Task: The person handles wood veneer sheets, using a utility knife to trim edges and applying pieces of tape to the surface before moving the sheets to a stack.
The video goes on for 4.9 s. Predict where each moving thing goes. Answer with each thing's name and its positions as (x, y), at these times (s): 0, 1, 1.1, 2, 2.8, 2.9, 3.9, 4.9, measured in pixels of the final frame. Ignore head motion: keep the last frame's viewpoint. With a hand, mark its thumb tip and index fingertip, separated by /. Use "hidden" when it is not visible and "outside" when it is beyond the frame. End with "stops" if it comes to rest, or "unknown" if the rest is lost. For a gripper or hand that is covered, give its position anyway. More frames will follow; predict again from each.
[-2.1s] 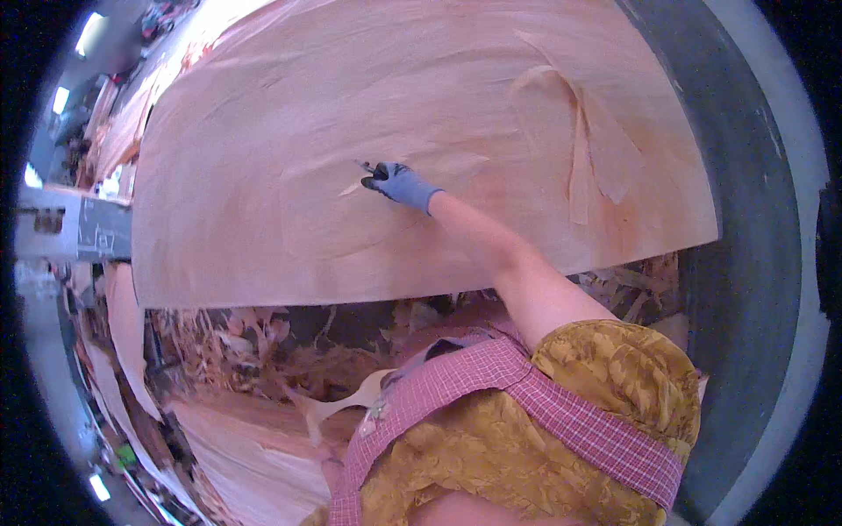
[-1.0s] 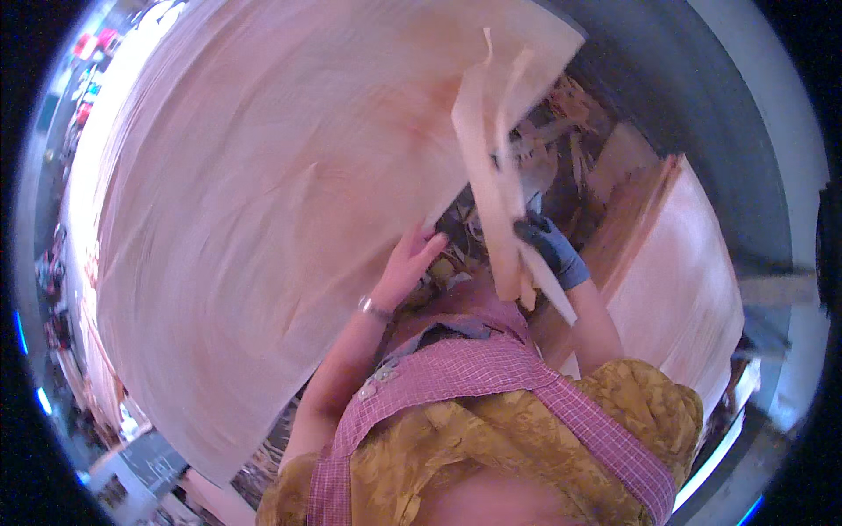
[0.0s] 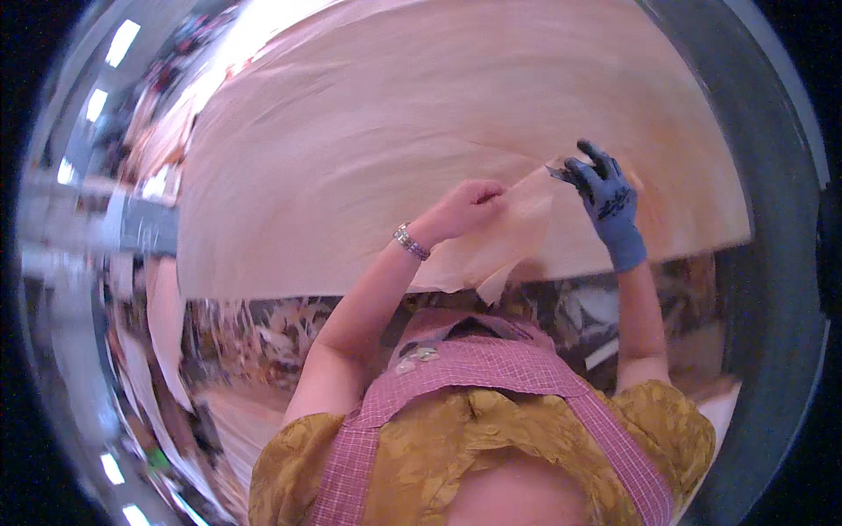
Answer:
utility knife: (562, 174) (300, 17) (275, 33) (139, 226) (99, 221) (98, 221) (135, 284) (348, 240)
tapered veneer piece: (507, 230) (303, 79) (295, 82) (321, 81) stops
long white tape strip: hidden hidden hidden (104, 205) (130, 249) (133, 252) (139, 312) (338, 215)
left hand: (501, 206)/(503, 196) (242, 205)/(232, 191) (231, 229)/(225, 220) (108, 214)/(114, 208) (158, 270)/(164, 270) (163, 273)/(169, 273) (114, 268)/(122, 261) (339, 174)/(339, 174)
right hand: (578, 179)/(572, 161) (306, 22)/(312, 14) (288, 26)/(285, 20) (137, 230)/(141, 222) (97, 224)/(99, 220) (97, 225)/(98, 221) (133, 289)/(132, 280) (332, 246)/(339, 249)

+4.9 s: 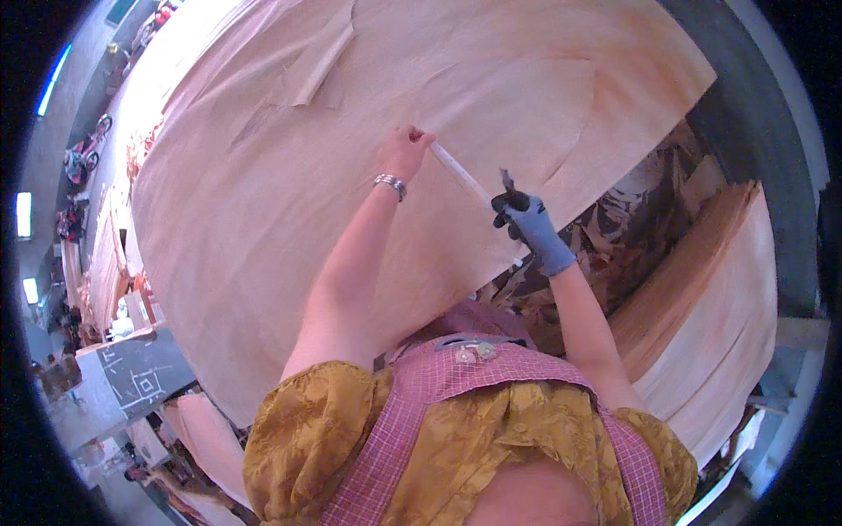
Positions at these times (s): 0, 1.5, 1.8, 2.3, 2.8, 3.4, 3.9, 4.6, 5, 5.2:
utility knife: (509, 188) (569, 195) (568, 192) (597, 148) (600, 122) (588, 72) (612, 87) (628, 101) (621, 93) (635, 76)
long white tape strip: (463, 178) (539, 194) (546, 195) (581, 144) (608, 173) (610, 137) (617, 132) (613, 111) (619, 100) (633, 85)
left hand: (429, 139)/(420, 143) (522, 211)/(526, 183) (535, 197)/(535, 178) (543, 210)/(543, 184) (589, 150)/(583, 133) (593, 92)/(590, 67) (596, 97)/(592, 75) stops
right hand: (496, 203)/(494, 206) (562, 209)/(555, 210) (561, 208)/(556, 207) (594, 154)/(590, 153) (603, 129)/(606, 126) (590, 84)/(595, 82) (610, 95)/(608, 101) (621, 112)/(619, 117) (638, 99)/(633, 92) (647, 81)/(644, 75)

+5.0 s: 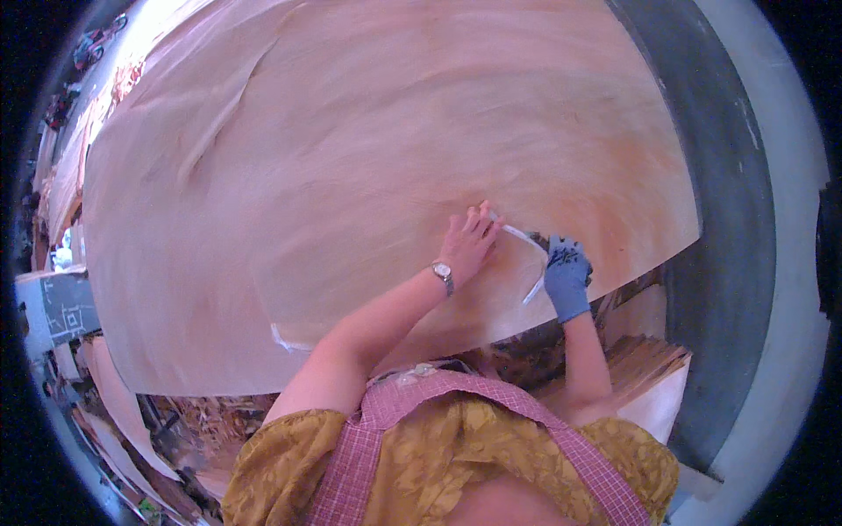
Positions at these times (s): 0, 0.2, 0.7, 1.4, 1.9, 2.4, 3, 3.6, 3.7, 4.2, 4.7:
utility knife: (541, 242) (570, 230) (486, 187) (430, 201) (436, 204) (321, 167) (322, 166) (295, 203) (300, 211) (332, 266) (548, 182)
large veneer sheet: (368, 178) (368, 178) (368, 178) (368, 178) (368, 178) (368, 178) (368, 178) (368, 178) (368, 178) (368, 178) (309, 213)
long white tape strip: (533, 250) (560, 240) (472, 213) (414, 266) (420, 267) (326, 239) (319, 186) (291, 230) (292, 235) (294, 360) (259, 376)
left hand: (493, 248)/(501, 217) (495, 248)/(503, 217) (433, 253)/(428, 216) (387, 199)/(398, 178) (393, 221)/(406, 200) (291, 213)/(271, 185) (296, 213)/(296, 195) (298, 251)/(279, 226) (298, 249)/(276, 225) (255, 245)/(229, 232) (228, 281)/(204, 272)
right hand: (558, 259)/(558, 247) (583, 242)/(584, 233) (478, 212)/(480, 215) (420, 219)/(416, 221) (428, 224)/(429, 226) (314, 192)/(316, 190) (321, 185)/(332, 186) (296, 227)/(302, 228) (298, 234)/(302, 235) (336, 274)/(330, 262) (549, 190)/(549, 171)

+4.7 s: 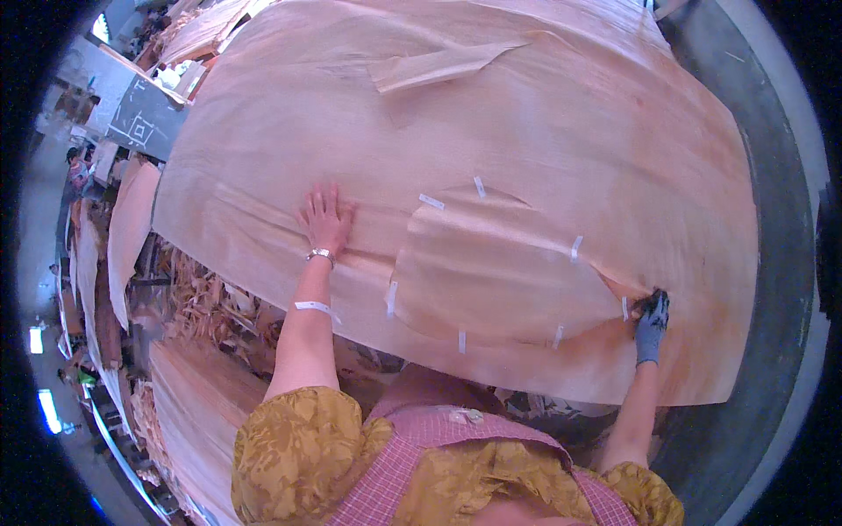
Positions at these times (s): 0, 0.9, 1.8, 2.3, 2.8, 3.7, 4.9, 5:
utility knife: (654, 297) (619, 278) (427, 136) (497, 230) (526, 155) (417, 138) (607, 167) (610, 141)
large veneer sheet: (467, 204) (451, 74) stops
tapered veneer piece: (441, 66) (462, 124) (308, 114) (352, 209) (428, 149) (430, 116) stops
long white tape strip: (316, 309) (381, 219) (184, 269) (236, 287) (329, 228) (353, 275) (346, 270) (345, 267)
left hand: (351, 208)/(333, 183) (424, 129)/(411, 115) (290, 136)/(289, 125) (348, 190)/(354, 179) (404, 131)/(399, 113) (422, 164)/(411, 144) (425, 165)/(414, 136) (423, 163)/(410, 131)
right hand: (652, 303)/(658, 289) (619, 286)/(619, 271) (438, 158)/(438, 141) (500, 251)/(509, 245) (526, 165)/(532, 157) (430, 145)/(430, 136) (607, 175)/(606, 168) (598, 158)/(598, 157)

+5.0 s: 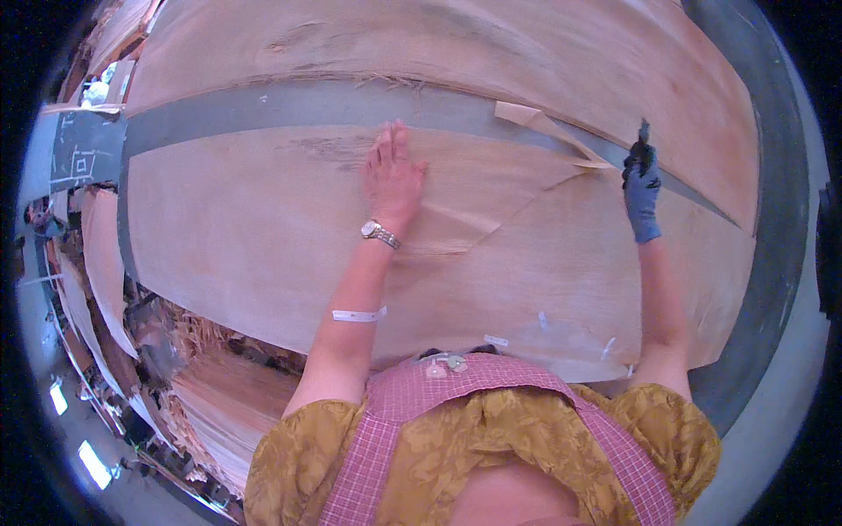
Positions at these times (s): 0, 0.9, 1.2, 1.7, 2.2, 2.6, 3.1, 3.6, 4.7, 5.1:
utility knife: (643, 135) (422, 164) (432, 177) (446, 189) (445, 187) (468, 137) (448, 120) (441, 123) (453, 188) (466, 197)
tapered veneer piece: (474, 184) (474, 184) (474, 184) (474, 184) (474, 184) (454, 161) (455, 153) (472, 158) stops
long white tape strip: (358, 316) (364, 308) (371, 316) (365, 358) (368, 350) (365, 339) (363, 344) (356, 363) (372, 330) (374, 326)
left hand: (422, 165)/(400, 127) (393, 155)/(387, 130) (411, 165)/(411, 138) (411, 206)/(408, 173) (423, 199)/(411, 168) (415, 185)/(403, 156) (417, 189)/(403, 164) (447, 233)/(437, 202) (419, 179)/(419, 149) (434, 177)/(436, 146)
right hand: (627, 153)/(626, 149) (439, 185)/(443, 172) (446, 200)/(450, 184) (452, 208)/(463, 201) (454, 204)/(465, 199) (458, 158)/(479, 145) (439, 152)/(464, 127) (433, 155)/(456, 126) (472, 204)/(474, 195) (483, 209)/(483, 199)

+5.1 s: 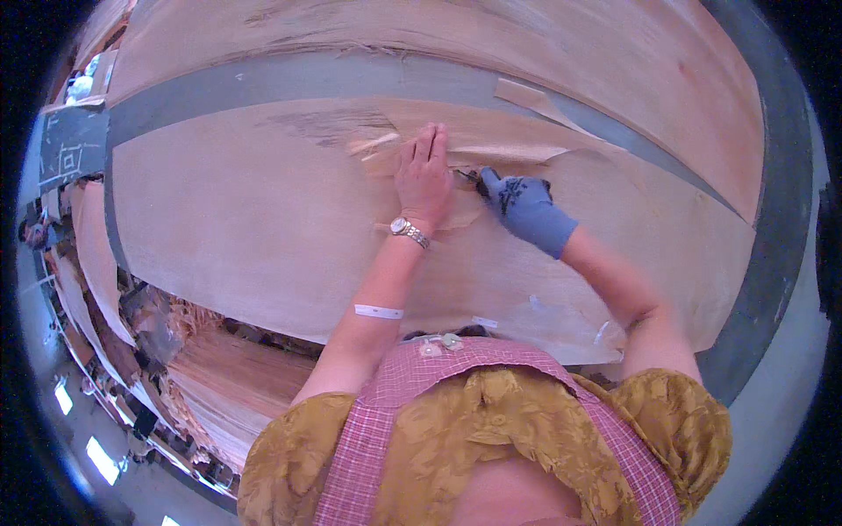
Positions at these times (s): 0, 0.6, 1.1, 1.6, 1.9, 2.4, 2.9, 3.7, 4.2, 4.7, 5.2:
utility knife: (472, 178) (523, 164) (486, 163) (488, 169) (509, 164) (609, 150) (583, 348) (431, 292) (603, 179) (587, 174) (579, 143)
long white tape strip: (378, 312) (370, 317) (373, 320) (375, 317) (372, 321) (373, 312) (355, 284) (382, 318) (565, 187) (554, 172) (541, 142)
angular veneer offcut: (463, 201) (463, 201) (463, 201) (463, 201) (477, 174) (499, 178) (493, 292) (480, 299) (471, 305) stops
left hand: (439, 156)/(442, 124) (447, 158)/(450, 131) (441, 164)/(449, 137) (446, 161)/(447, 140) (451, 165)/(439, 146) (452, 161)/(443, 142) (436, 159)/(437, 152) (442, 151)/(441, 136) (502, 165)/(517, 139) (534, 178)/(548, 149) (505, 163)/(517, 135)
right hand: (490, 190)/(490, 179) (533, 183)/(538, 176) (502, 172)/(507, 166) (498, 174)/(506, 168) (526, 165)/(529, 160) (612, 152)/(614, 137) (587, 348)/(591, 340) (424, 320)/(419, 309) (583, 199)/(578, 199) (565, 183)/(561, 184) (556, 158)/(552, 159)

